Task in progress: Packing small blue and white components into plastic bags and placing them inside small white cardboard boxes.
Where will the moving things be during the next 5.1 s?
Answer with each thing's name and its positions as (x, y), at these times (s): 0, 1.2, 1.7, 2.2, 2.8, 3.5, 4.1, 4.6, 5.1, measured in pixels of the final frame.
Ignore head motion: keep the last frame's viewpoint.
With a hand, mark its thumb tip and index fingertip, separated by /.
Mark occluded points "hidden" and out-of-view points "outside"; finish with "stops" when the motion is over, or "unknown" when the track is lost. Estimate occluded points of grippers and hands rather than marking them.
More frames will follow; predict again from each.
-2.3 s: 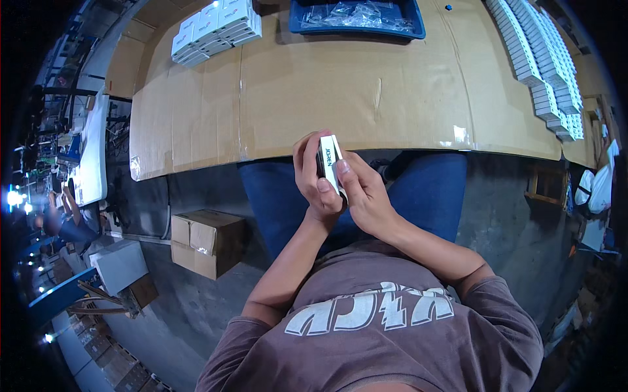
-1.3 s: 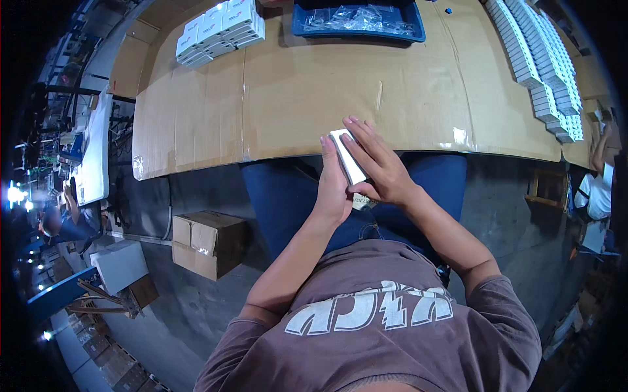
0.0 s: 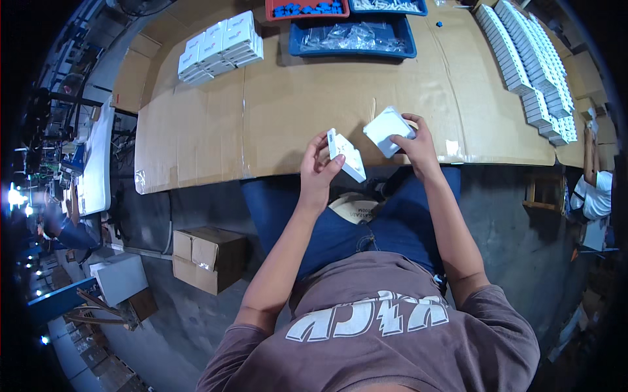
white square box base with molded interior: (345, 156) (330, 129) stops
small clear plastic bag: hidden hidden (393, 39) (399, 34) (361, 109) (354, 133) (354, 136) (348, 147) (346, 143)
left hand: (342, 156)/(328, 132) (326, 142)/(302, 114) (326, 142)/(304, 121) (330, 143)/(308, 121) (357, 114)/(354, 117) (363, 141)/(357, 138) (353, 143)/(348, 139) (340, 137)/(349, 139) (332, 137)/(337, 137)
right hand: (393, 137)/(400, 119) (405, 115)/(402, 103) (406, 36)/(397, 30) (410, 29)/(409, 27) (379, 110)/(377, 110) (369, 138)/(371, 137) (361, 145)/(364, 146) (370, 145)/(371, 138) (356, 147)/(354, 141)

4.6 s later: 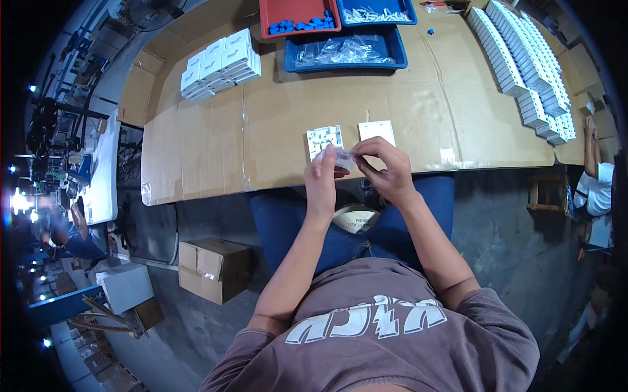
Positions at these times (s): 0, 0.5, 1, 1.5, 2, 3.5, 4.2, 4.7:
small clear plastic bag: (341, 160) (340, 156) (341, 164) (334, 167) (335, 192) (348, 187) (351, 187) (333, 160)
left hand: (333, 151)/(342, 152) (326, 151)/(330, 150) (348, 181)/(341, 151) (342, 173)/(338, 163) (333, 169)/(350, 174) (341, 170)/(363, 177) (345, 165)/(370, 173) (315, 146)/(342, 143)
right hand: (361, 157)/(362, 150) (349, 160)/(347, 154) (348, 166)/(344, 161) (350, 159)/(344, 160) (354, 145)/(335, 173) (371, 56)/(372, 54) (373, 14)/(369, 12) (364, 15)/(363, 18)

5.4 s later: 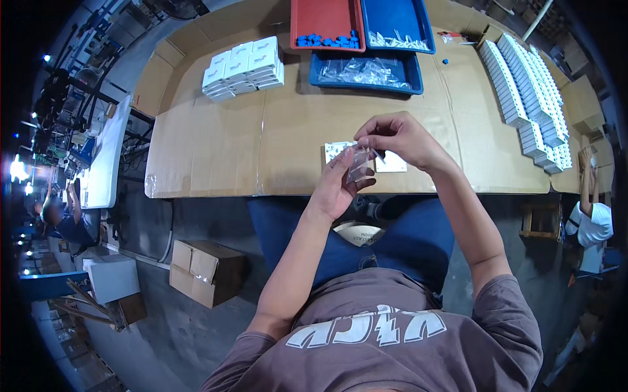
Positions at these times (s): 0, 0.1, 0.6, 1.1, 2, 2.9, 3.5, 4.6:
small clear plastic bag: (359, 165) (361, 166) (352, 157) (372, 182) (350, 149) (350, 171) (367, 178) (363, 183)
thin white plastic strip: (380, 155) (381, 157) (387, 127) (406, 30) hidden hidden hidden hidden
small white plastic peg: hidden hidden hidden hidden (373, 76) (349, 159) (368, 172) (359, 191)
left hand: (344, 148)/(362, 148) (345, 149)/(362, 149) (337, 143)/(358, 146) (360, 162)/(382, 178) (329, 134)/(355, 136) (335, 155)/(356, 159) (354, 158)/(373, 164) (356, 164)/(371, 169)
right hand: (364, 139)/(359, 139) (363, 145)/(361, 143) (374, 121)/(370, 118) (413, 22)/(419, 18) (378, 72)/(377, 71) (351, 158)/(349, 154) (374, 169)/(377, 166) (361, 166)/(359, 179)

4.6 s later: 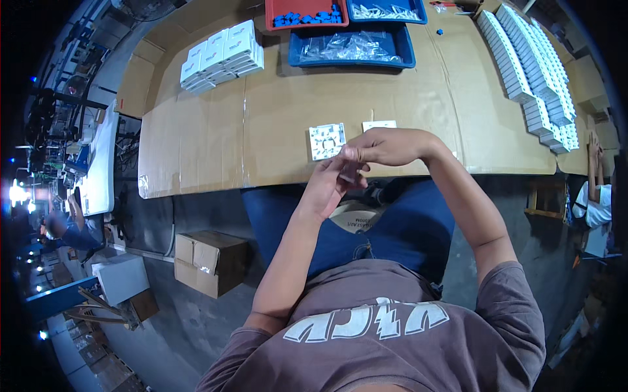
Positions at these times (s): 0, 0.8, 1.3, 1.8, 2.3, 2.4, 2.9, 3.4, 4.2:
small clear plastic bag: (350, 170) (364, 180) (333, 145) (328, 140) (340, 169) (342, 171) (350, 178) (355, 170) (344, 165)
small white plastic peg: (347, 177) (338, 165) (332, 157) (327, 155) (338, 182) (339, 184) (348, 187) (353, 181) (343, 175)
small white plastic peg: hidden hidden (389, 8) (342, 93) (343, 159) (343, 162) (348, 180) hidden hidden
left hand: (342, 149)/(360, 152) (357, 167)/(374, 173) (313, 133)/(343, 132) (305, 131)/(335, 126) (318, 156)/(347, 150) (321, 158)/(349, 153) (332, 160)/(356, 155) (341, 156)/(365, 159) (329, 154)/(353, 153)
right hand: (345, 153)/(346, 165) (389, 11)/(387, 10) (389, 8)/(395, 5) (344, 85)/(340, 85) (354, 160)/(345, 153) (353, 162)/(343, 156) (342, 171)/(350, 176) (386, 72)/(384, 78) (391, 11)/(391, 10)

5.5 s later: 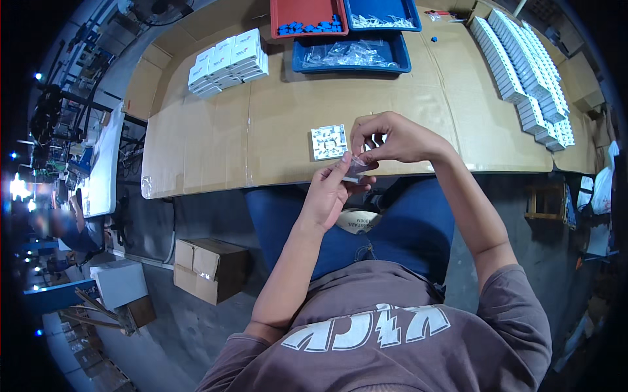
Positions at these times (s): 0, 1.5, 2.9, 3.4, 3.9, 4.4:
small clear plastic bag: (355, 170) (364, 174) (350, 154) (344, 164) (345, 149) (344, 155)
left hand: (344, 155)/(364, 159) (356, 163)/(373, 170) (335, 142)/(355, 142) (333, 148)/(352, 152) (332, 151)/(349, 155) (335, 151)/(337, 147)
right hand: (361, 160)/(359, 155) (387, 40)/(385, 37) (361, 138)/(360, 132) (358, 160)/(358, 156) (353, 143)/(355, 135) (354, 155)/(353, 143)

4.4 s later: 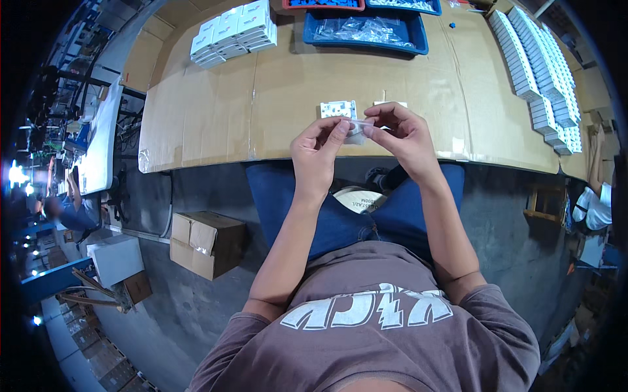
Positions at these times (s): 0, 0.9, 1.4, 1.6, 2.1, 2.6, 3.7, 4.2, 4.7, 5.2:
small clear plastic bag: (355, 130) (358, 140) (355, 150) (364, 145) (377, 144) (354, 154) (360, 144) (378, 138) (366, 138) (356, 135)
left hand: (346, 125)/(348, 121) (348, 136)/(349, 131) (353, 147)/(354, 142) (360, 143)/(359, 141) (372, 138)/(371, 138) (347, 144)/(347, 147) (345, 139)/(350, 139) (363, 135)/(362, 137) (354, 134)/(349, 122) (352, 147)/(347, 129)
right hand: (366, 131)/(366, 118) (366, 139)/(365, 134) (364, 145)/(363, 143) (370, 142)/(369, 140) (381, 137)/(379, 134) (355, 145)/(352, 143) (372, 148)/(372, 138) (386, 138)/(384, 121) (378, 139)/(374, 127) (366, 142)/(360, 125)

